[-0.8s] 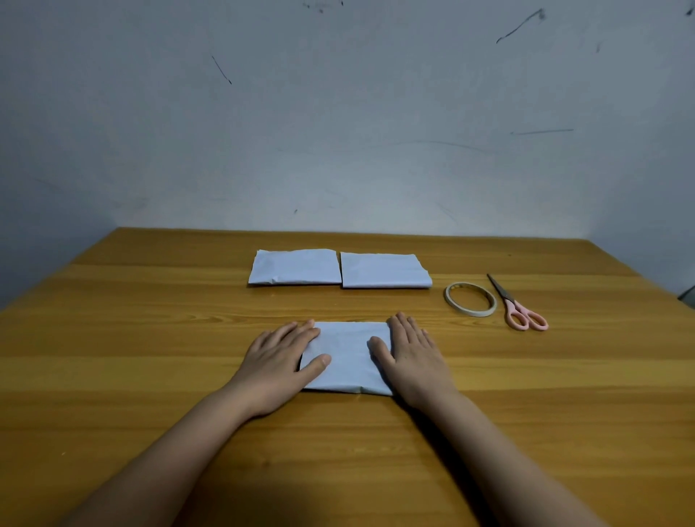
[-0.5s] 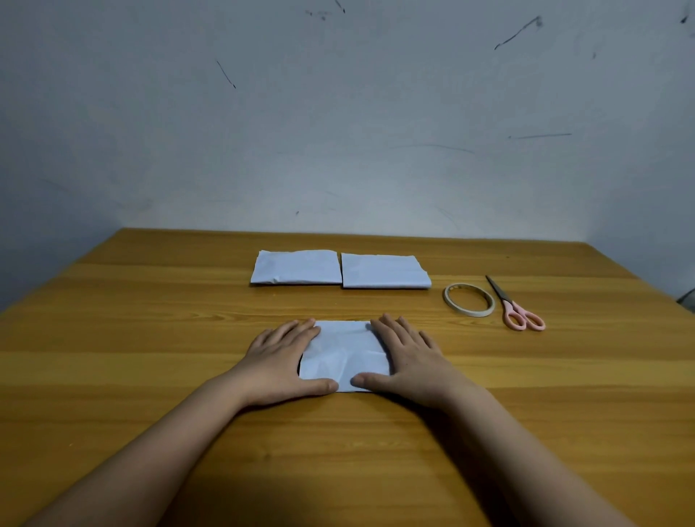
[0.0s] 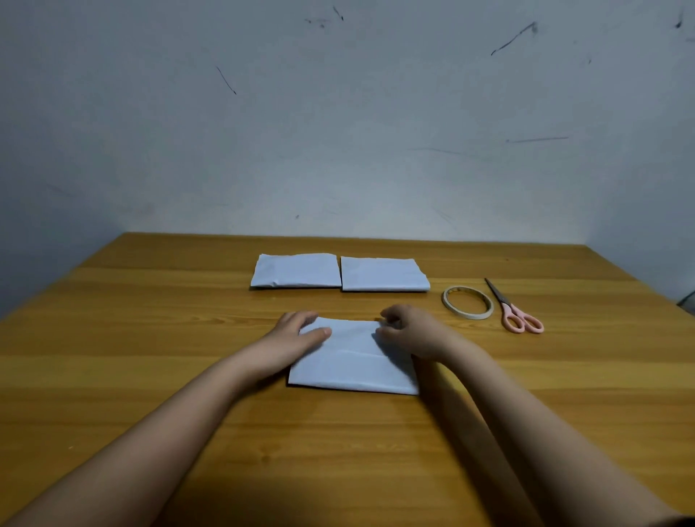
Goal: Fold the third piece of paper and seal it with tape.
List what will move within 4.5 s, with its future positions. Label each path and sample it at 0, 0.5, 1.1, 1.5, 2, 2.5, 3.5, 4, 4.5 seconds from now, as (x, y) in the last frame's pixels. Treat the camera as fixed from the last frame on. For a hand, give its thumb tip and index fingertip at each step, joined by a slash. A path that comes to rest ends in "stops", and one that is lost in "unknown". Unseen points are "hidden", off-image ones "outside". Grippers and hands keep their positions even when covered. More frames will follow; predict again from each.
folded white paper: (353, 355) (347, 355) (349, 328) (343, 317) (263, 294) (212, 269) stops
left hand: (330, 327)/(321, 312) (310, 319)/(306, 298) (321, 321)/(323, 315) (320, 325)/(323, 312) (231, 290)/(228, 298) (165, 261)/(166, 253) (233, 275)/(226, 256) (240, 267)/(228, 251) (323, 270)/(324, 252)
right hand: (374, 326)/(380, 311) (361, 326)/(373, 323) (365, 299)/(373, 298) (366, 276)/(361, 290) (274, 282)/(297, 279) (243, 271)/(256, 249) (261, 272)/(277, 257) (264, 268)/(281, 253) (358, 263)/(360, 255)

